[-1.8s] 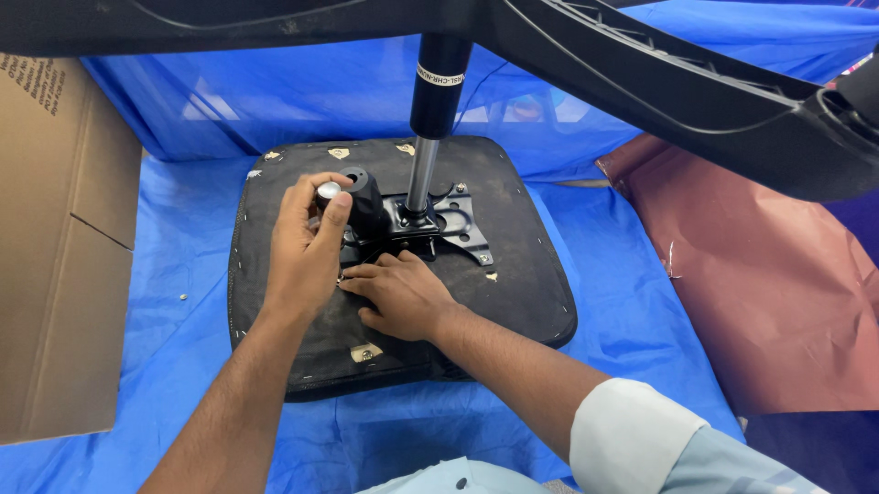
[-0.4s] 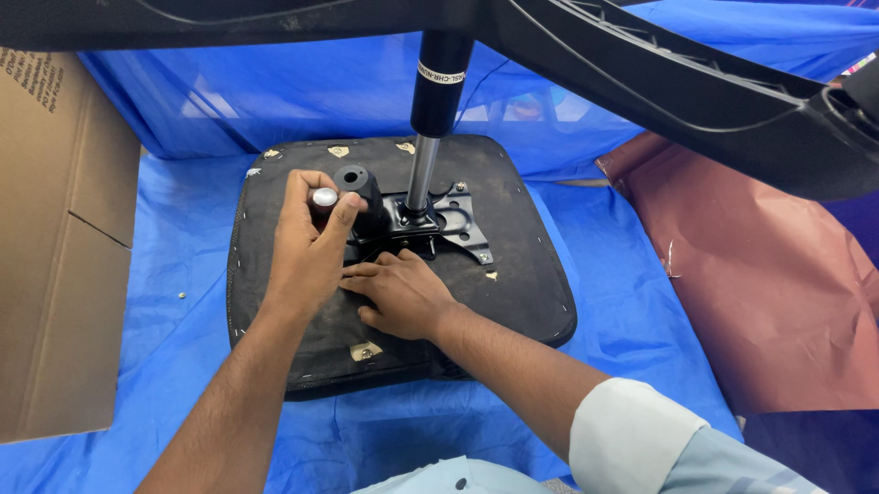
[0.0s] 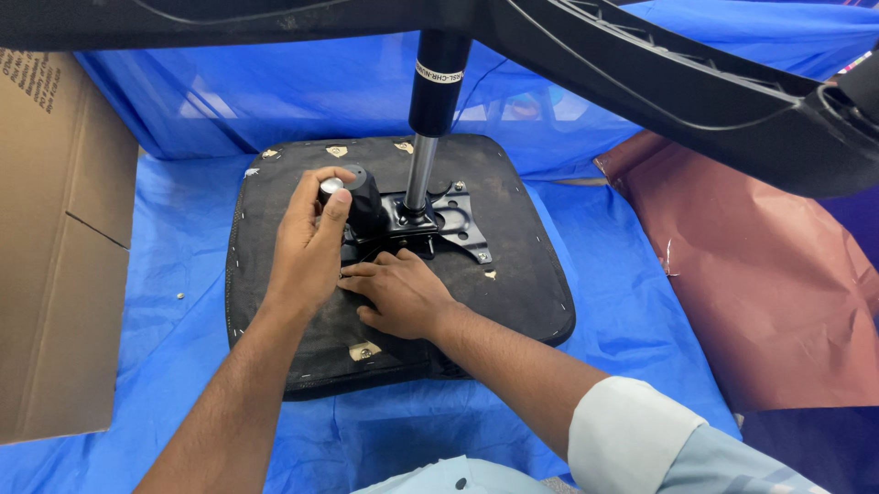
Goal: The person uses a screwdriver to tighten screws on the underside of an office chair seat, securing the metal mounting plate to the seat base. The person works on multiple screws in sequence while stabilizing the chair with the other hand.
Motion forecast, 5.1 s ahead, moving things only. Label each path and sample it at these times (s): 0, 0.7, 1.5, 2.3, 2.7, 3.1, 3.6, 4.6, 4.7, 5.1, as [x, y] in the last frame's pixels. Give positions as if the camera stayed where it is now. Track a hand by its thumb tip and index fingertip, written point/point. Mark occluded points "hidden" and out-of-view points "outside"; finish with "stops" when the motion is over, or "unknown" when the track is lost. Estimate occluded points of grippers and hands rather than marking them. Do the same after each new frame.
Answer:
screwdriver with silver-capped handle: [330, 198] [331, 201] [310, 206] [304, 207] [309, 204] [313, 219] [317, 230] [298, 220] [315, 227] [298, 214]
left hand: [345, 192]/[352, 179] [350, 196]/[352, 183] [342, 186]/[324, 191] [331, 185]/[319, 181] [339, 184]/[321, 191] [312, 191]/[321, 174] [309, 205]/[318, 180] [314, 193]/[302, 178] [306, 199]/[319, 172] [320, 193]/[312, 197]

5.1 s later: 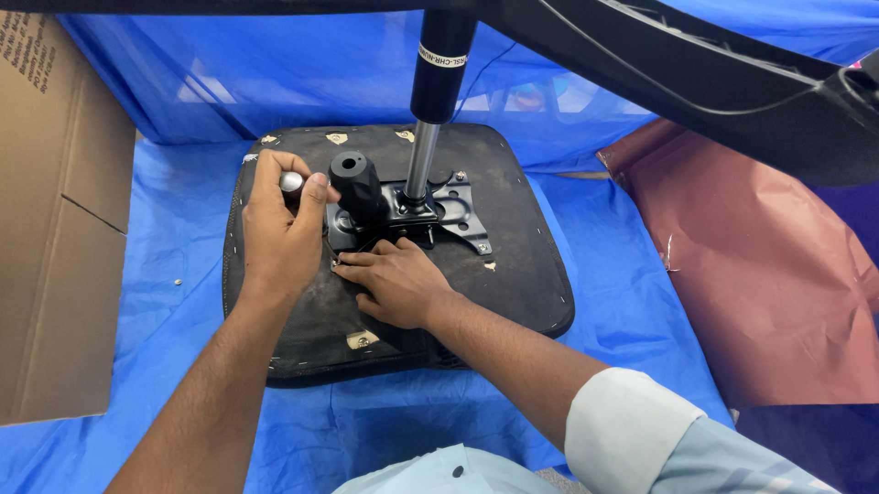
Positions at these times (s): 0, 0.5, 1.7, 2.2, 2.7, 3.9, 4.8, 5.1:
screwdriver with silver-capped handle: [297, 198] [311, 182] [309, 214] [318, 219] [336, 227] [309, 257] [319, 223] [319, 223]
left hand: [320, 176]/[312, 181] [331, 171]/[317, 170] [303, 165]/[286, 181] [308, 173]/[289, 190] [321, 171]/[305, 177] [322, 277]/[300, 243] [344, 264]/[328, 258] [342, 260]/[325, 265]
right hand: [364, 299]/[342, 269] [363, 299]/[340, 267] [362, 299]/[338, 268] [363, 299]/[340, 268] [364, 299]/[341, 268] [370, 292]/[363, 274] [372, 289]/[353, 252] [370, 289]/[353, 251]

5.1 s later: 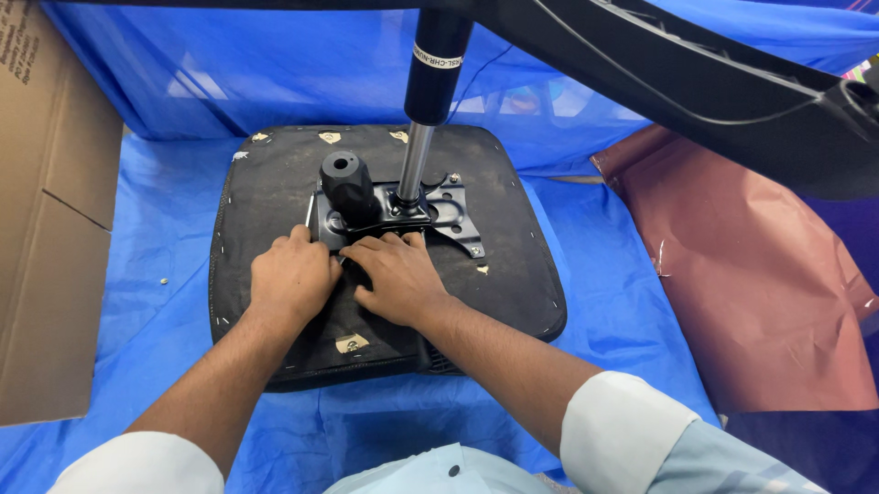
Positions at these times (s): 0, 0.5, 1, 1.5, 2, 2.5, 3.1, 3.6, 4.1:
screwdriver with silver-capped handle: [309, 217] [309, 217] [309, 217] [309, 217] [309, 217] [321, 256] [397, 240] [509, 211] [521, 205]
small silver screw: hidden hidden [408, 230] [482, 271] [477, 280] stops
left hand: [334, 260]/[317, 265] [349, 248]/[336, 255] [359, 242]/[342, 247] [326, 293]/[311, 259] [320, 294]/[309, 263] [319, 279]/[306, 252] [415, 221]/[390, 208] [454, 238]/[419, 181] [370, 296]/[337, 253]
right hand: [362, 290]/[346, 252] [357, 272]/[350, 235] [416, 241]/[417, 233] [484, 280]/[489, 274] [476, 287]/[481, 275] [483, 288]/[487, 282] [459, 254]/[467, 222] [490, 221]/[502, 215] [514, 208]/[520, 203]

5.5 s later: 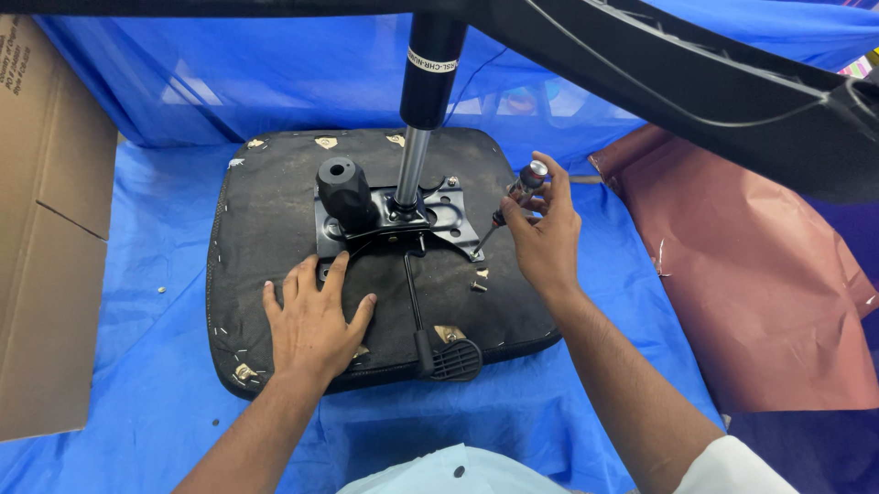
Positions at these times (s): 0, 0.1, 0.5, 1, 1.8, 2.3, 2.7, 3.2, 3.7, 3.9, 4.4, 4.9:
right hand: [505, 201]/[534, 156] [513, 198]/[542, 154] [513, 180]/[538, 145] [504, 177]/[527, 159] [508, 182]/[531, 157] [510, 183]/[534, 161] [515, 179]/[540, 161] [512, 182]/[537, 160] stops

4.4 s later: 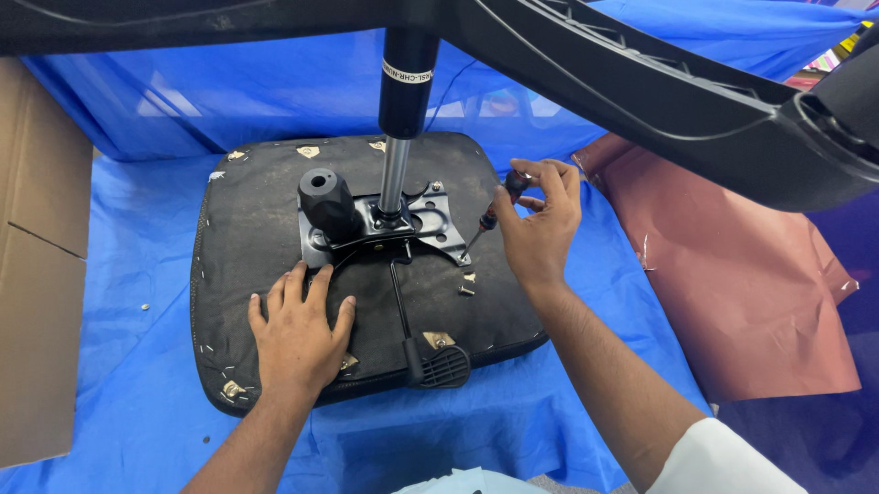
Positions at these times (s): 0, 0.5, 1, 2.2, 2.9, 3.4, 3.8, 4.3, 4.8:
right hand: [499, 189]/[512, 165] [493, 192]/[514, 169] [506, 196]/[529, 172] [499, 190]/[525, 170] [489, 193]/[514, 158] [494, 194]/[522, 161] [491, 192]/[514, 164] [493, 193]/[522, 159] [492, 192]/[515, 162]

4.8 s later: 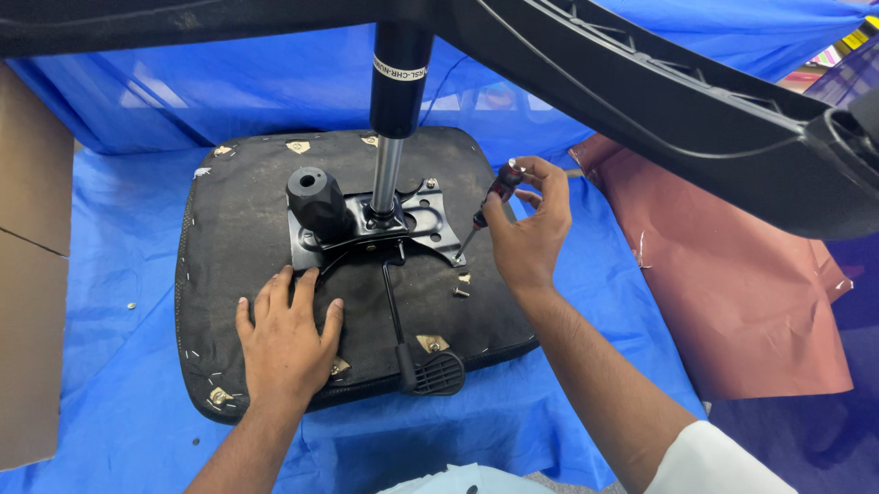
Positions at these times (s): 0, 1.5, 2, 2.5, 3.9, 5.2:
right hand: [492, 194]/[517, 163] [502, 187]/[517, 161] [500, 190]/[518, 166] [495, 191]/[513, 165] [516, 193]/[528, 163] [491, 198]/[522, 164]

